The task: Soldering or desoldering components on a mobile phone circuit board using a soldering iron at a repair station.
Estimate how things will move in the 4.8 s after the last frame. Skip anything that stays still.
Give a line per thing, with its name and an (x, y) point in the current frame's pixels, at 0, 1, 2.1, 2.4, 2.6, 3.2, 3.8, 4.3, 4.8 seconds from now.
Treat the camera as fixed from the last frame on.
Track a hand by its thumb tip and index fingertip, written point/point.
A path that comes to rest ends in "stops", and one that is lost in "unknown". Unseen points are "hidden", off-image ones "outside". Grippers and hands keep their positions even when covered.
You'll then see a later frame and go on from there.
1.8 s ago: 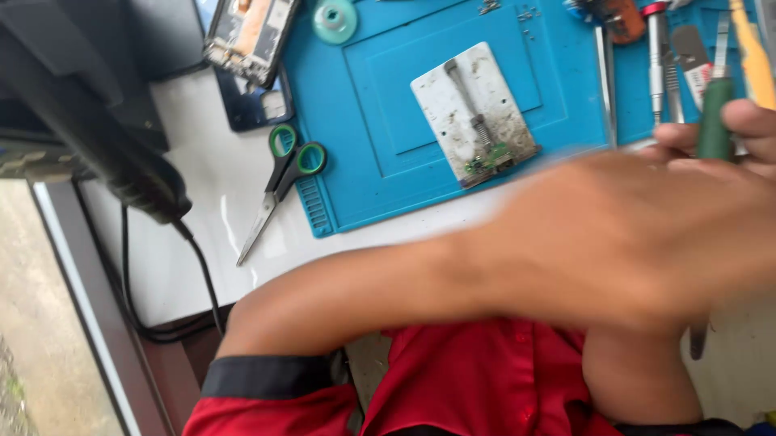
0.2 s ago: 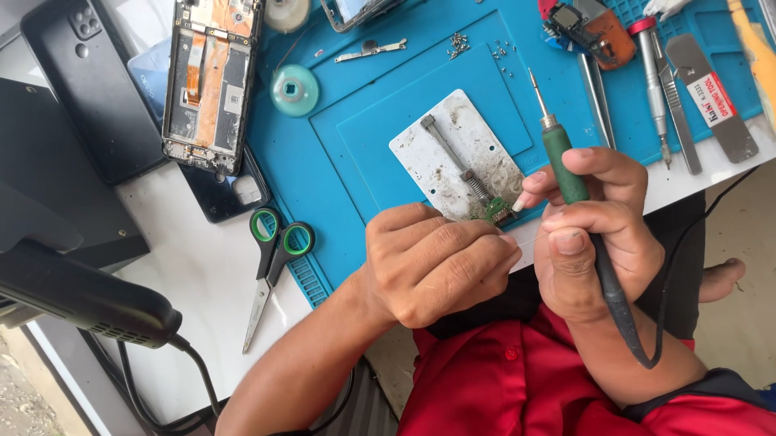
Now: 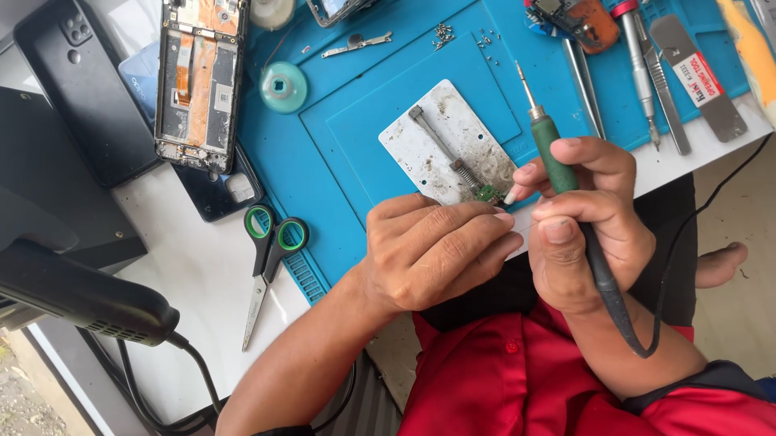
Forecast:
soldering iron with green grip: (565, 188) (579, 207) (577, 207) (601, 195) (597, 225) (592, 248) (602, 238) (590, 254) (586, 263)
left hand: (514, 239)/(505, 222) (529, 259)/(521, 245) (517, 243)/(510, 235) (486, 204)/(484, 206) (490, 208)/(488, 206) (489, 205)/(486, 205) (485, 199)/(483, 192) (491, 208)/(479, 208) (487, 204)/(482, 208)
right hand: (559, 224)/(538, 216) (574, 246)/(540, 235) (578, 237)/(545, 224) (590, 220)/(584, 208) (583, 223)/(604, 213) (589, 251)/(604, 248) (594, 242)/(612, 238) (571, 240)/(602, 249) (573, 261)/(599, 264)

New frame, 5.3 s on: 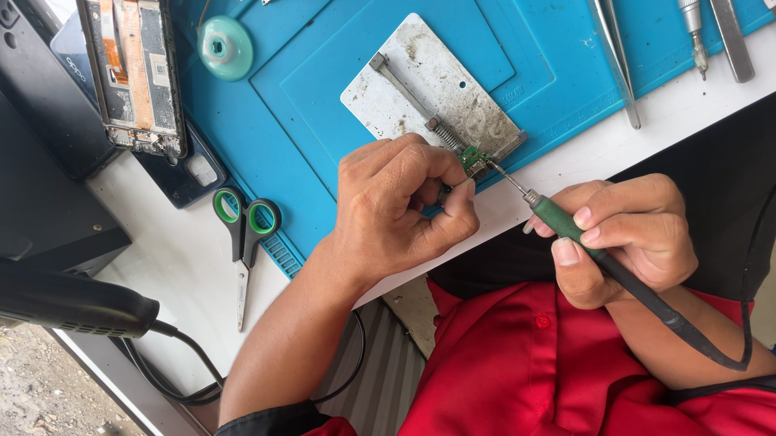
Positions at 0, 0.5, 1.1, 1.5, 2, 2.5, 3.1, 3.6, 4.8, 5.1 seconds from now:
soldering iron with green grip: (583, 240) (581, 244) (580, 245) (577, 257) (586, 260) (572, 270) stops
right hand: (569, 240)/(602, 238) (562, 243)/(592, 241) (562, 245)/(588, 243) (556, 251)/(575, 245) (547, 233)/(589, 242) (533, 240)/(567, 239) stops

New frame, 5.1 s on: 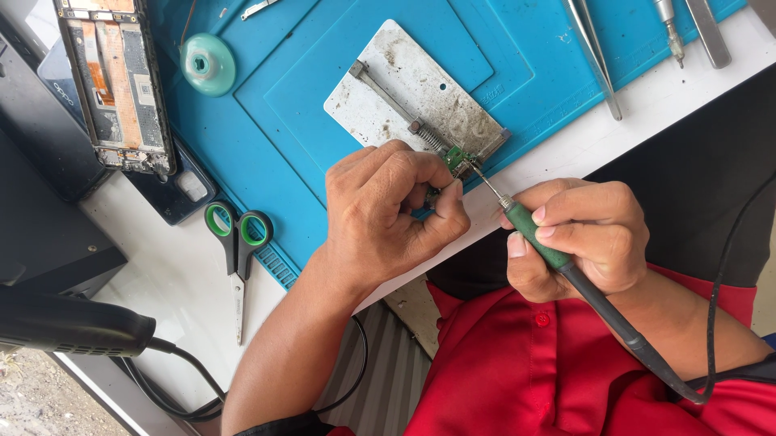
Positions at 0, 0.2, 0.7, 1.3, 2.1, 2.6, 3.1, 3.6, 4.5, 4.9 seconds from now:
soldering iron with green grip: (560, 260) (560, 261) (560, 261) (561, 259) (565, 258) (562, 257) (568, 257) (568, 256) (587, 238) (594, 234)
right hand: (518, 237)/(549, 233) (518, 236)/(550, 233) (518, 236)/(549, 232) (521, 236)/(551, 232) (524, 235)/(557, 233) (520, 234)/(550, 228) (526, 234)/(558, 231) (523, 233)/(556, 229) (536, 217)/(568, 209) (539, 212)/(572, 205)

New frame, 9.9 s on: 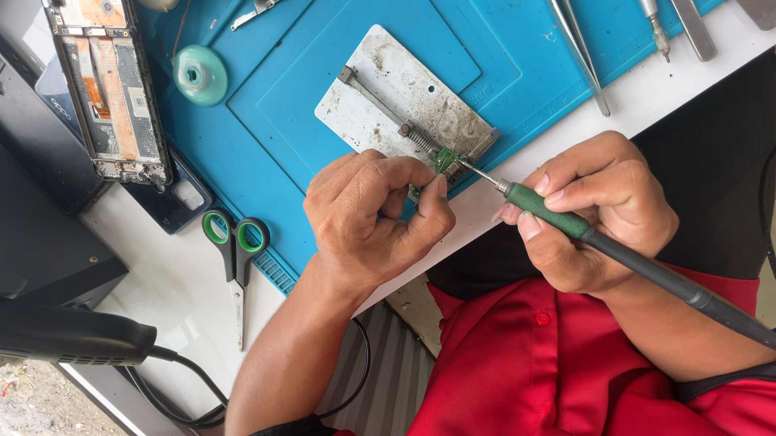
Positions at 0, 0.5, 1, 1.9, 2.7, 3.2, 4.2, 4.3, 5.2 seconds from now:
soldering iron with green grip: (582, 230) (579, 228) (585, 232) (587, 232) (559, 256) (555, 258) stops
short thin solder wire: (445, 170) (445, 169) (446, 169) (446, 169) (438, 187) stops
left hand: (434, 174)/(427, 185) (433, 172)/(427, 185) (434, 173)/(429, 185) (434, 174)/(429, 184) (432, 194)/(425, 196) stops
right hand: (530, 211)/(560, 204) (527, 210)/(556, 201) (533, 211)/(564, 206) (533, 211)/(566, 207) (513, 237)/(544, 230) (508, 238)/(535, 232) stops

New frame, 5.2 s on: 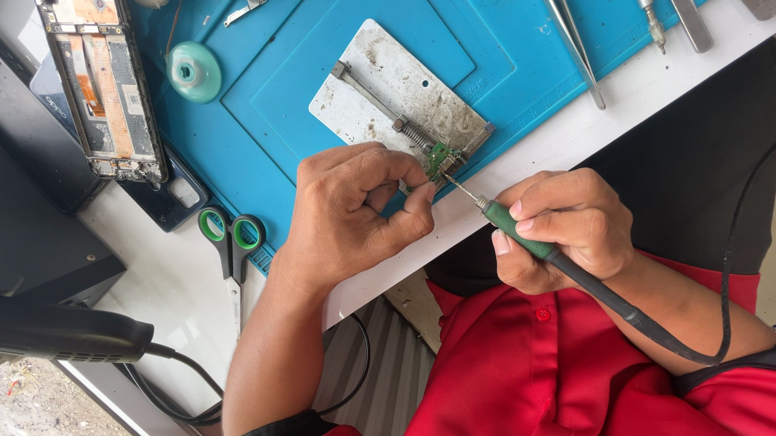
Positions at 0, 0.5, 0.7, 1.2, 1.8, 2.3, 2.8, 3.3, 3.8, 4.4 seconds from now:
soldering iron with green grip: (548, 251) (549, 251) (550, 251) (549, 252) (550, 257) (543, 258) (538, 264) (535, 268) (527, 274) (524, 273)
short thin solder wire: (436, 179) (436, 177) (437, 176) (432, 172) (422, 172) (424, 173) (425, 172) (425, 174) (424, 175) (431, 181)
left hand: (430, 185)/(421, 188) (431, 185)/(422, 187) (432, 184)/(424, 187) (422, 177)/(415, 183) (407, 172)/(406, 180) (413, 172)/(404, 183) (413, 174)/(404, 182) (413, 176)/(405, 183) (414, 178)/(403, 183) (423, 189)/(415, 193)
right hand: (502, 232)/(529, 225) (502, 233)/(529, 226) (502, 232)/(529, 225) (503, 230)/(529, 227) (505, 235)/(532, 232) (499, 236)/(527, 232) (493, 239)/(520, 233) (492, 243)/(518, 238) (491, 235)/(499, 248) (489, 232)/(490, 248)

